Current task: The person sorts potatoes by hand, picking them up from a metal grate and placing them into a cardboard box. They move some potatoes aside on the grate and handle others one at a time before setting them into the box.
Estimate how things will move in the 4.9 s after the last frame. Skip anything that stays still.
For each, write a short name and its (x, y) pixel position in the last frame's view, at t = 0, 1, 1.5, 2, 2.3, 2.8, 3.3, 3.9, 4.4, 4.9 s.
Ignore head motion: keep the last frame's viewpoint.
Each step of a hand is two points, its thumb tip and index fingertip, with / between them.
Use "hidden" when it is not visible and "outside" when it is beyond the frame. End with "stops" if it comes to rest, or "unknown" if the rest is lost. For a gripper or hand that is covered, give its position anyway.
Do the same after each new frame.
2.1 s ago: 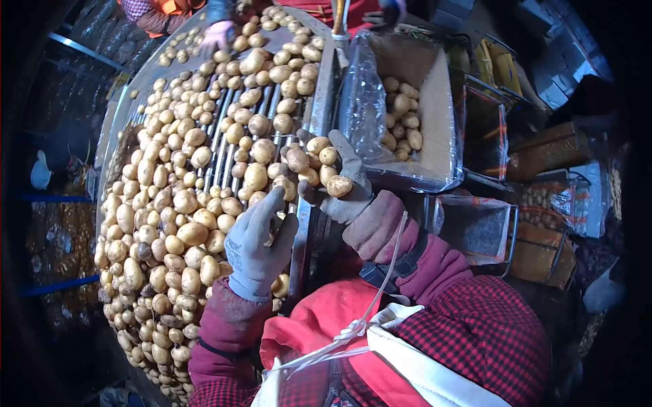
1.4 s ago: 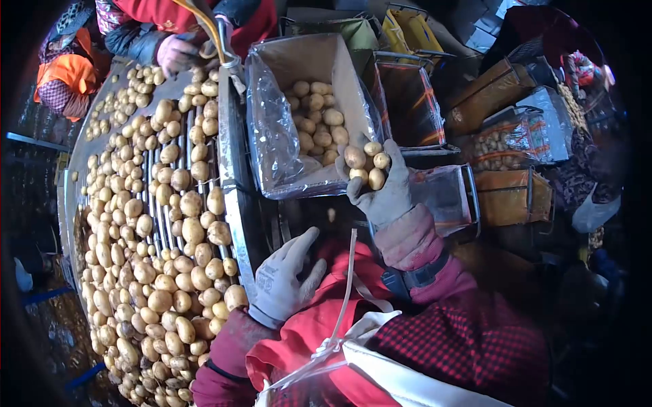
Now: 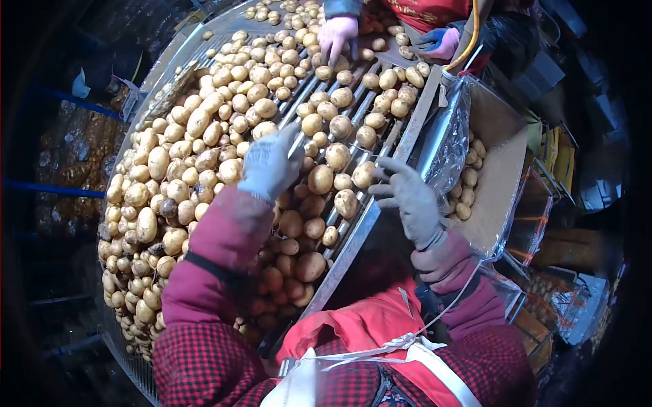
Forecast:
handful of small potatoes: hidden hidden hidden hidden hidden (318, 116) (384, 160) (359, 167) (341, 179) (336, 183)
left hand: (299, 150)/(298, 124) (382, 217)/(399, 179) (327, 250)/(334, 218) (313, 286)/(321, 256) (302, 287)/(310, 258) (281, 222)/(289, 186) (325, 161)/(327, 151) (330, 242)/(343, 228) (318, 219)/(321, 184) (275, 209)/(272, 174)
right hand: (395, 177)/(383, 160) (512, 207)/(508, 194) (522, 165)/(510, 150) (313, 205)/(306, 191) (343, 116)/(339, 105) (310, 128)/(304, 116) (402, 129)/(367, 132) (358, 160)/(345, 138) (343, 165)/(330, 149) (354, 154)/(318, 152)

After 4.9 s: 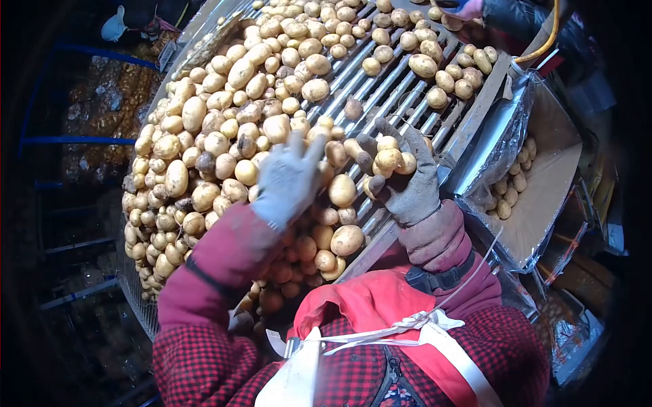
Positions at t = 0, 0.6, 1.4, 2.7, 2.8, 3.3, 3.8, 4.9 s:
handful of small potatoes: (391, 159) (418, 146) (444, 159) hidden hidden hidden hidden hidden
potato: hidden hidden hidden (392, 148) (450, 190) (563, 241) hidden hidden
handful of large potatoes: hidden hidden hidden hidden hidden hidden (345, 243) (404, 190)
left hand: (319, 175)/(320, 137) (318, 124)/(334, 94) (317, 148)/(333, 126) (400, 149)/(390, 107) (442, 207)/(447, 152) (370, 237)/(383, 205) (300, 207)/(309, 173) (355, 245)/(375, 219)
right hand: (416, 132)/(376, 121) (443, 122)/(408, 107) (465, 138)/(439, 118) (500, 197)/(464, 160) (475, 190)/(447, 158) (577, 245)/(574, 240) (518, 169)/(505, 143) (424, 151)/(386, 162)

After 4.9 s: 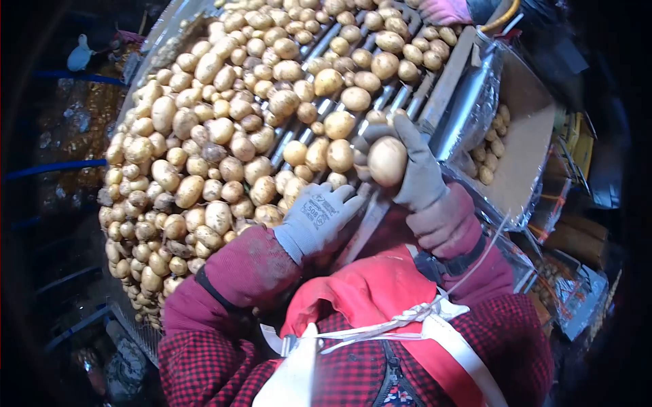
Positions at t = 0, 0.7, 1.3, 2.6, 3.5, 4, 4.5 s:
handful of large potatoes: (387, 161) (367, 156) (375, 137) (373, 130) (549, 200) hidden hidden
left hand: (344, 224)/(361, 195) (232, 63)/(211, 40) (341, 131)/(347, 79) (351, 129)/(370, 91) (415, 196)/(451, 168) (363, 226)/(379, 195) (177, 124)/(164, 94)
right hand: (402, 117)/(365, 133) (378, 119)/(340, 120) (407, 102)/(355, 103) (403, 112)/(363, 108) (566, 216)/(555, 211) (467, 143)/(447, 115) (390, 152)/(360, 143)

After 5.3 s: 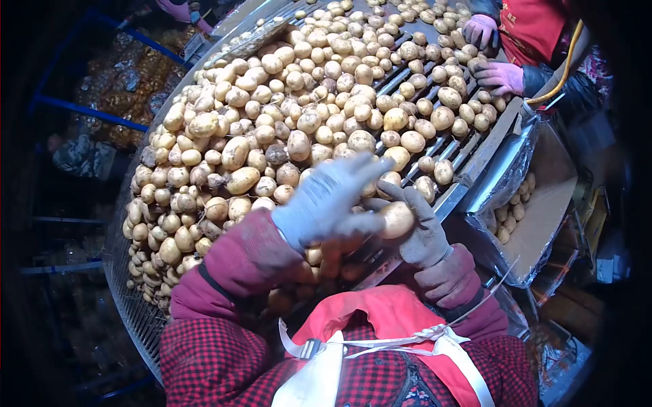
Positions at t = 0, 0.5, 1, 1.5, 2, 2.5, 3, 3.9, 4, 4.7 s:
handful of large potatoes: (395, 220) (406, 231) (408, 225) (453, 210) (436, 200) (447, 202) (431, 204) stops
long potato: hidden hidden hidden hidden hidden hidden hidden (259, 151) (251, 159) (337, 189)
left hand: (382, 220)/(384, 158) (303, 155)/(310, 135) (366, 160)/(369, 126) (383, 147)/(382, 118) (404, 208)/(414, 162) (395, 198)/(407, 173) (334, 149)/(348, 154) (272, 166)/(264, 136) (269, 164)/(264, 140) (251, 252)/(227, 222)
right hand: (389, 229)/(389, 184) (424, 192)/(394, 206) (429, 203)/(395, 184) (477, 191)/(451, 171) (469, 177)/(439, 159) (479, 177)/(445, 157) (462, 179)/(432, 160) (464, 184)/(431, 161) (464, 190)/(435, 163) (446, 190)/(432, 166)

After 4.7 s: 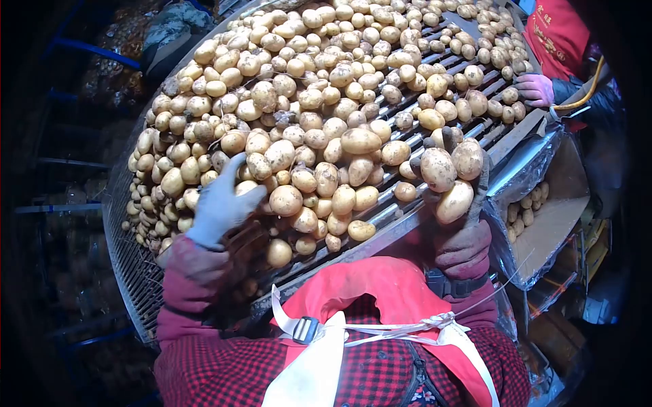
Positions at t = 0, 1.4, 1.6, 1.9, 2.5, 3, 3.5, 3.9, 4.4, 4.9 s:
handful of large potatoes: (453, 178) (513, 218) (548, 264) (564, 293) hidden hidden hidden hidden hidden hidden
large round potato: hidden hidden hidden hidden hidden hidden (367, 128) (453, 188) (449, 201) (441, 143)
large potato with green patch: hidden hidden hidden hidden hidden hidden hidden hidden (432, 102) (342, 117)
left hand: (260, 190)/(240, 156) (501, 233)/(540, 205) (540, 280)/(576, 265) (539, 277)/(573, 257) (453, 246)/(488, 220) (327, 216)/(331, 166) (382, 132)/(373, 102) (436, 149)/(444, 111) (436, 115)/(435, 89) (352, 108)/(350, 98)
right hand: (470, 161)/(458, 138) (530, 210)/(519, 180) (549, 260)/(549, 230) (574, 308)/(578, 281) (566, 252)/(570, 234) (480, 175)/(465, 152) (466, 165)/(448, 146) (475, 168)/(447, 148) (474, 168)/(435, 176) (430, 85)/(418, 85)

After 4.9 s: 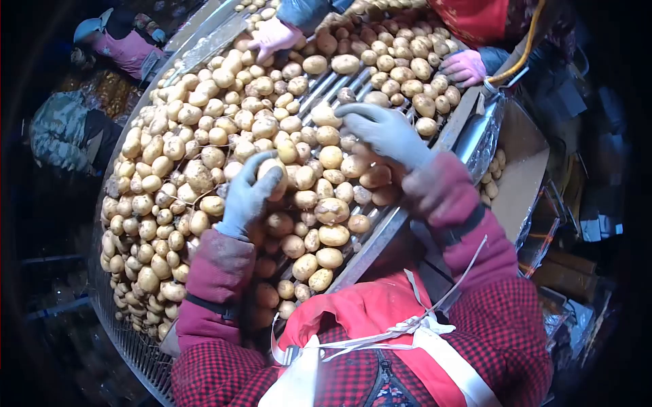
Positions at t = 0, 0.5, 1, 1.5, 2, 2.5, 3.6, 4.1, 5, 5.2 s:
large round potato: (375, 174) (396, 170) (417, 165) (542, 242) hidden hidden hidden hidden hidden hidden
large pale potato: (326, 115) (364, 120) (403, 127) (549, 234) hidden hidden hidden hidden hidden hidden
large potato with green patch: (272, 179) (274, 180) (274, 173) (271, 171) (307, 175) (403, 198) hidden hidden hidden hidden
left hand: (278, 169)/(275, 155) (276, 171)/(276, 159) (268, 161)/(275, 151) (257, 157)/(268, 149) (292, 160)/(307, 145) (401, 224)/(396, 174) (391, 284)/(418, 267) (340, 231)/(350, 202) (301, 231)/(307, 203) (295, 229)/(299, 197)
right hand: (348, 119)/(337, 121) (310, 122)/(317, 114) (407, 118)/(378, 116) (558, 240)/(552, 228) (470, 201)/(452, 170) (383, 210)/(407, 165) (527, 195)/(514, 175) (355, 240)/(347, 213) (333, 243)/(327, 230) (368, 183)/(361, 171)

